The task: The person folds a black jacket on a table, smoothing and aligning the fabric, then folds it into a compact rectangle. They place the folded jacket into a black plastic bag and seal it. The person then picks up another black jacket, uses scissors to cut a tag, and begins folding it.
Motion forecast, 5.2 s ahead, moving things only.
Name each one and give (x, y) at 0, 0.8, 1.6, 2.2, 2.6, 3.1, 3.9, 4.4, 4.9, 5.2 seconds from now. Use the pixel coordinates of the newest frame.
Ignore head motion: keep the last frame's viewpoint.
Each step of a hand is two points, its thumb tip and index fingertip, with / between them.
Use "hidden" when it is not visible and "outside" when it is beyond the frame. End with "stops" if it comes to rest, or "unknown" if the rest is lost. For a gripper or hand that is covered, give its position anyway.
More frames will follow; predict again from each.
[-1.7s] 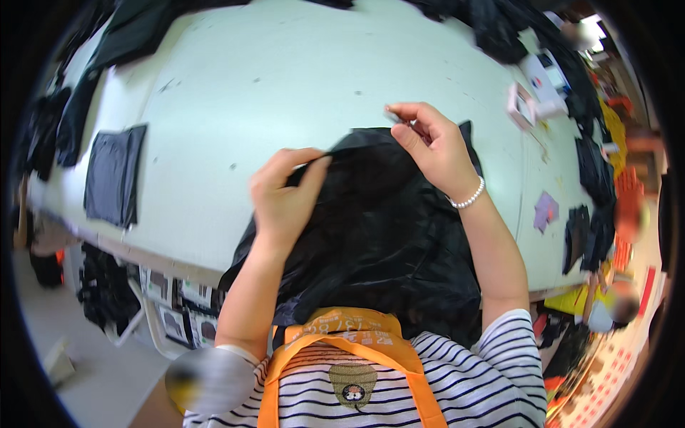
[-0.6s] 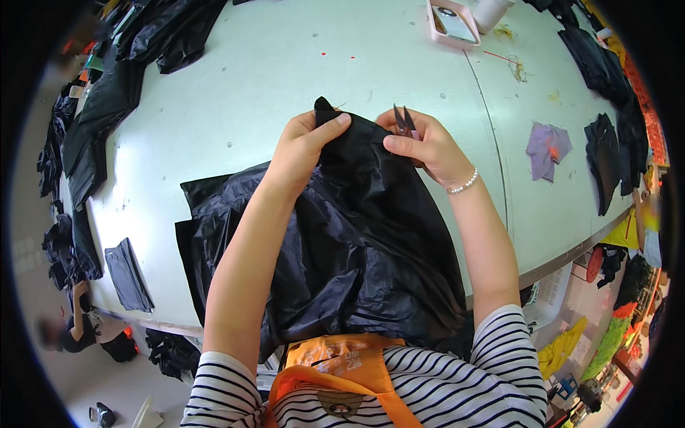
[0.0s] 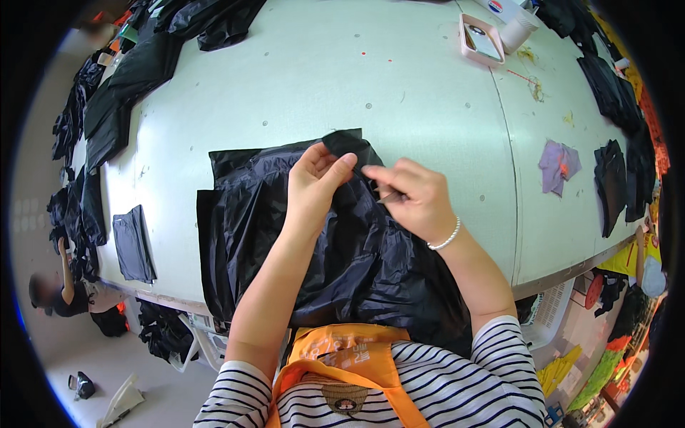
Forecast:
black jacket: (332, 246) (321, 245) (275, 312) (325, 397) outside (225, 214) (269, 209) (249, 237) (219, 270) (228, 275)
small thread snips: (391, 196) (414, 104) hidden hidden hidden hidden hidden (267, 296) (244, 313) (246, 319)
left hand: (348, 154)/(343, 146) (318, 162)/(326, 161) (265, 350)/(284, 324) (290, 417)/(279, 402) (167, 413)/(138, 400) unknown
right hand: (381, 186)/(370, 169) (391, 110)/(390, 121) (366, 285)/(361, 246) (444, 400)/(449, 394) unknown

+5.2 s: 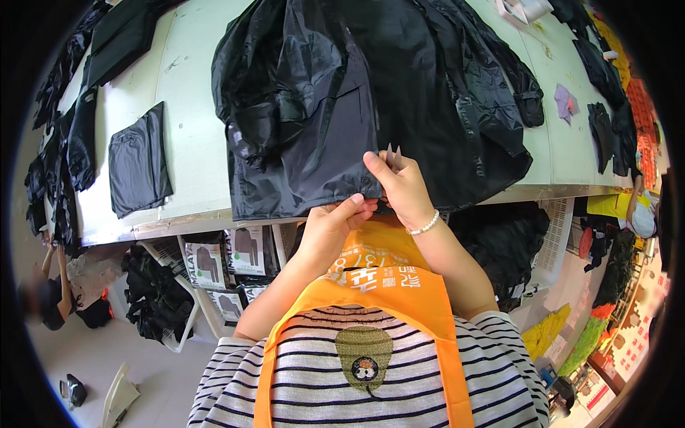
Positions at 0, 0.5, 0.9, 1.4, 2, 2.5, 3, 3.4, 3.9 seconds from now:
black jacket: (375, 102) (372, 105) (376, 105) (360, 102) (365, 96) (341, 92) (327, 82) (320, 77) (321, 76)
small thread snips: (393, 158) (404, 174) (401, 184) (392, 176) (365, 156) (284, 131) (272, 99) (252, 114) (276, 98)
left hand: (349, 195)/(363, 200) (372, 202)/(380, 207) (374, 187)/(380, 191) (377, 197)/(381, 204) (246, 128)/(239, 123) (244, 131)/(252, 125) (242, 119)/(246, 119) (238, 112)/(241, 116) (231, 116)/(236, 118)
right hand: (366, 156)/(380, 178) (387, 174)/(382, 178) (396, 192)/(402, 181) (380, 184)/(381, 160) (349, 158)/(349, 143) (277, 130)/(280, 123) (259, 111)/(268, 98) (253, 119)/(260, 109) (256, 116)/(257, 100)

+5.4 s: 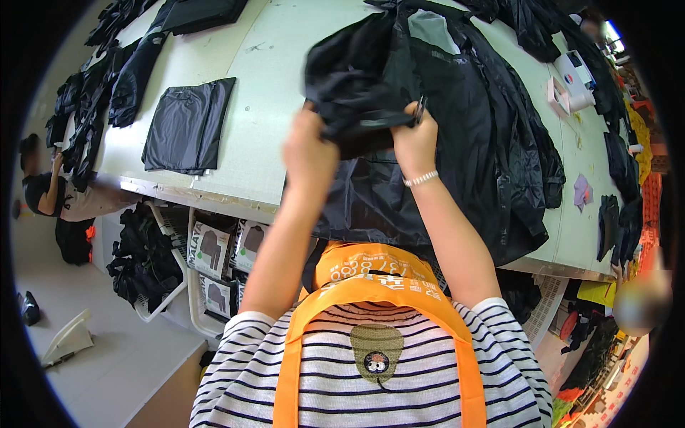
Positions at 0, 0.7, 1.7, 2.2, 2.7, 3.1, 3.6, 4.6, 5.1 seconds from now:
black jacket: (433, 134) (436, 150) (429, 143) (437, 156) (466, 166) (443, 150) (491, 161) (485, 163) (497, 167)
small thread snips: (418, 110) (453, 197) (393, 197) (454, 224) (537, 248) (545, 210) (547, 232) (559, 207) (560, 230)
left hand: (317, 135)/(314, 127) (328, 179)/(328, 165) (369, 194)/(366, 193) (268, 189)/(269, 180) (491, 236)/(485, 240) (474, 228)/(473, 227) (548, 205)/(559, 180) (539, 198)/(537, 202) (542, 215)/(550, 215)
right hand: (384, 121)/(394, 118) (432, 181)/(443, 181) (393, 208)/(401, 198) (445, 228)/(457, 217) (532, 241)/(536, 239) (542, 203)/(540, 206) (540, 224)/(546, 218) (552, 205)/(553, 200) (552, 225)/(554, 221)

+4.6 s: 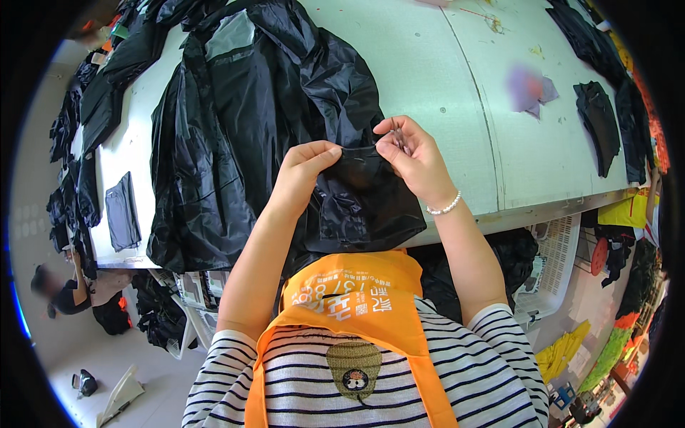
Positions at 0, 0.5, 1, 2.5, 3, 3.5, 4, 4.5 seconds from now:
black jacket: (273, 144) (273, 144) (273, 147) (270, 148) (261, 149) (253, 153) (265, 155) (302, 143)
small thread snips: (399, 139) (408, 180) (368, 193) (370, 181) (366, 162) hidden hidden hidden
left hand: (336, 149)/(346, 155) (339, 176)/(332, 174) (342, 190)/(338, 186) (333, 189)/(323, 190) (317, 156)/(320, 158) (358, 183)/(325, 157) (384, 209)/(391, 198) (301, 237)/(299, 230)
right hand: (378, 145)/(376, 135) (379, 180)/(380, 171) (368, 186)/(369, 179) (365, 198)/(365, 178) (332, 198)/(337, 154) (364, 112)/(381, 124) (425, 135)/(434, 134) (464, 247)/(468, 248)

